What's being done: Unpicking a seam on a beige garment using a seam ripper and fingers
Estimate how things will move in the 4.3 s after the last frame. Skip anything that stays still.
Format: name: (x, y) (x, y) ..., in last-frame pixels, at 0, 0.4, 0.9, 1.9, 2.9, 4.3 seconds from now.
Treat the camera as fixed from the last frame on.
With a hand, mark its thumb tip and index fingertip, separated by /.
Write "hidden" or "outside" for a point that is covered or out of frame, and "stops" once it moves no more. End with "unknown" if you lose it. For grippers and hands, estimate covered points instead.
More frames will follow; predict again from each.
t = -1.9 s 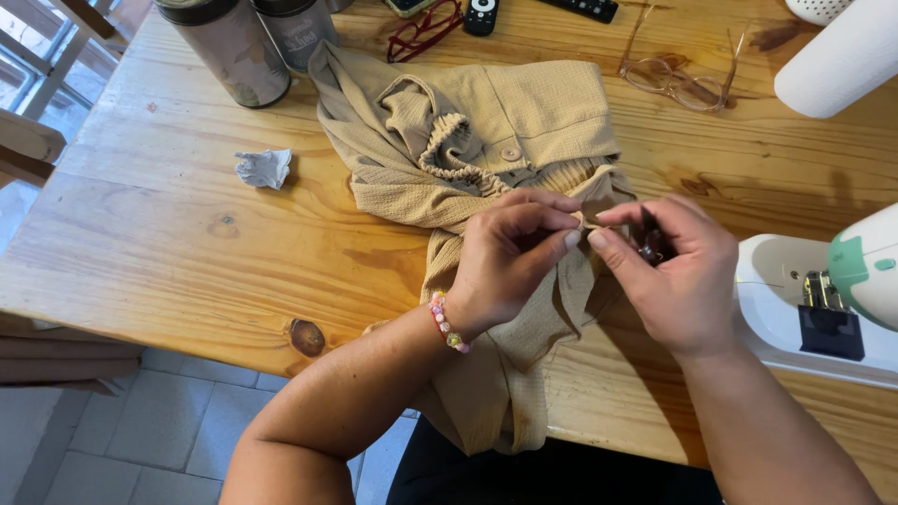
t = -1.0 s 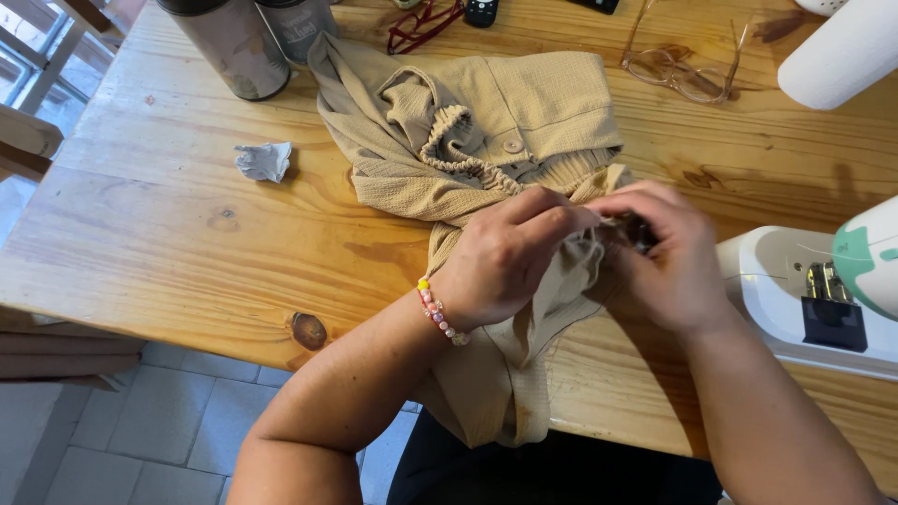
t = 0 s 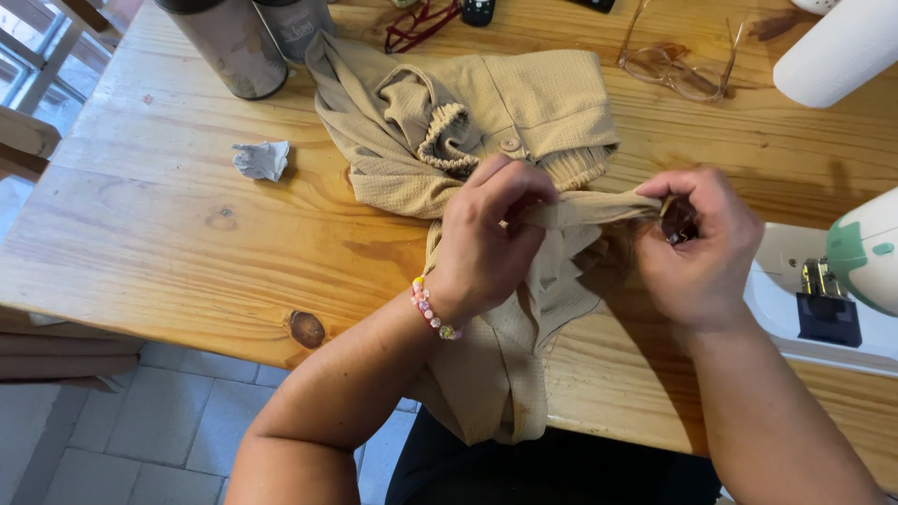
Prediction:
dark metal thread snips: (678, 220) (689, 217) (694, 229) (634, 264) (637, 279) (646, 264)
left hand: (525, 220)/(554, 204) (524, 234)/(557, 225) (568, 240)/(570, 228) (568, 232)/(569, 231) (572, 236)/(581, 233) (578, 235)/(575, 234)
right hand: (651, 219)/(644, 192) (624, 207)/(632, 206) (632, 207)/(637, 207) (586, 237)/(583, 228) (604, 250)/(599, 244) (606, 225)/(590, 229)

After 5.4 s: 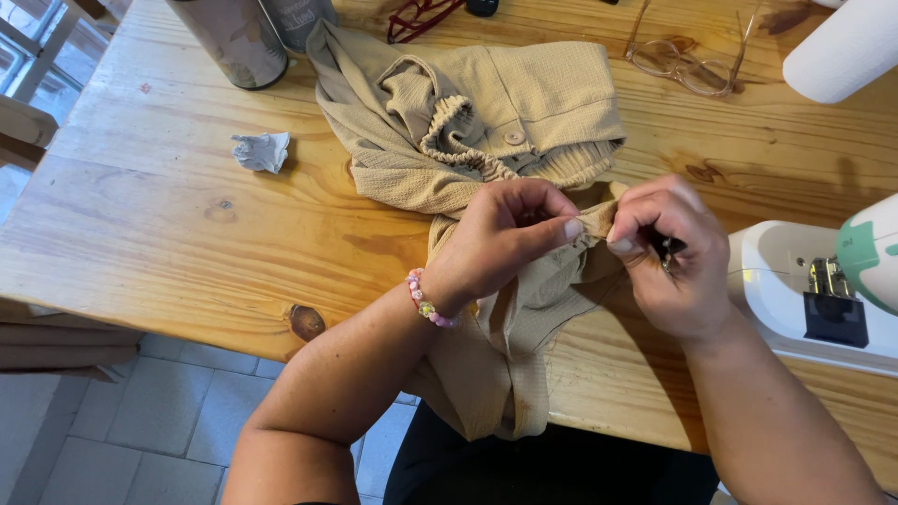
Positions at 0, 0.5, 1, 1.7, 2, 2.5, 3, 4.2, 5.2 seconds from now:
dark metal thread snips: (669, 251) (694, 239) (655, 253) (661, 247) (669, 243) (675, 240) (708, 207) (679, 227) (691, 233)
left hand: (581, 228)/(572, 230) (581, 228)/(565, 231) (570, 216)/(562, 224) (571, 215)/(564, 222) (574, 216)/(563, 223) (577, 233)/(575, 234) (554, 229)/(572, 227) (537, 223)/(572, 219) (576, 220)/(578, 226)
right hand: (607, 224)/(614, 239) (632, 223)/(643, 232) (630, 228)/(608, 222) (579, 261)/(616, 227) (607, 220)/(604, 219) (615, 217)/(613, 235) (654, 188)/(652, 173) (618, 212)/(617, 213) (626, 212)/(634, 220)

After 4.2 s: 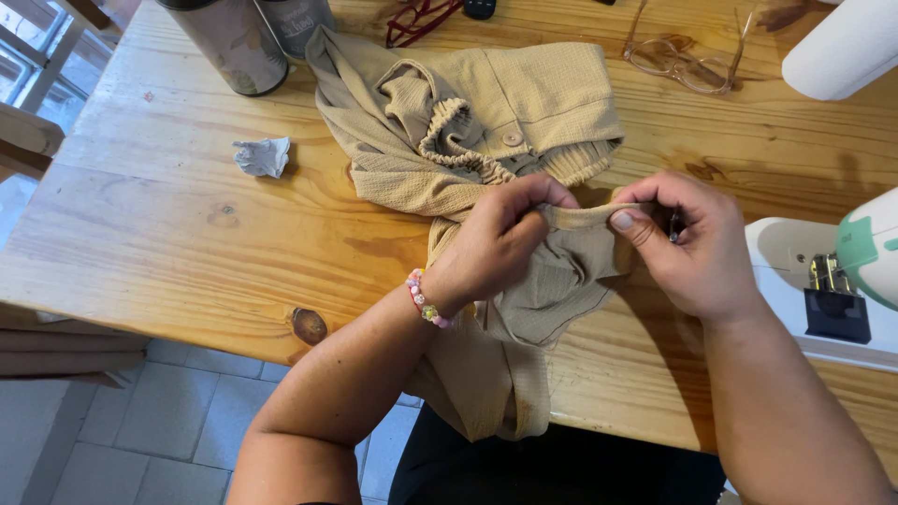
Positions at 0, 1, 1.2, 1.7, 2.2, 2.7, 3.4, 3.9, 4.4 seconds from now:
dark metal thread snips: (676, 226) (688, 232) (718, 226) (667, 239) (658, 251) (678, 221) (696, 233) (689, 236) (667, 240)
left hand: (535, 223)/(570, 219) (573, 220)/(576, 226) (576, 219)/(577, 227) (574, 222)/(579, 224) (574, 218)/(574, 229) (575, 214)/(577, 225) (526, 187)/(525, 199) (564, 207)/(570, 213) (572, 202)/(564, 224)
right hand: (616, 211)/(615, 212) (622, 211)/(631, 219) (669, 224)/(648, 221) (596, 223)/(602, 230) (580, 259)/(592, 224) (614, 214)/(631, 221) (665, 219)/(651, 222) (617, 217)/(618, 213) (612, 213)/(606, 214)

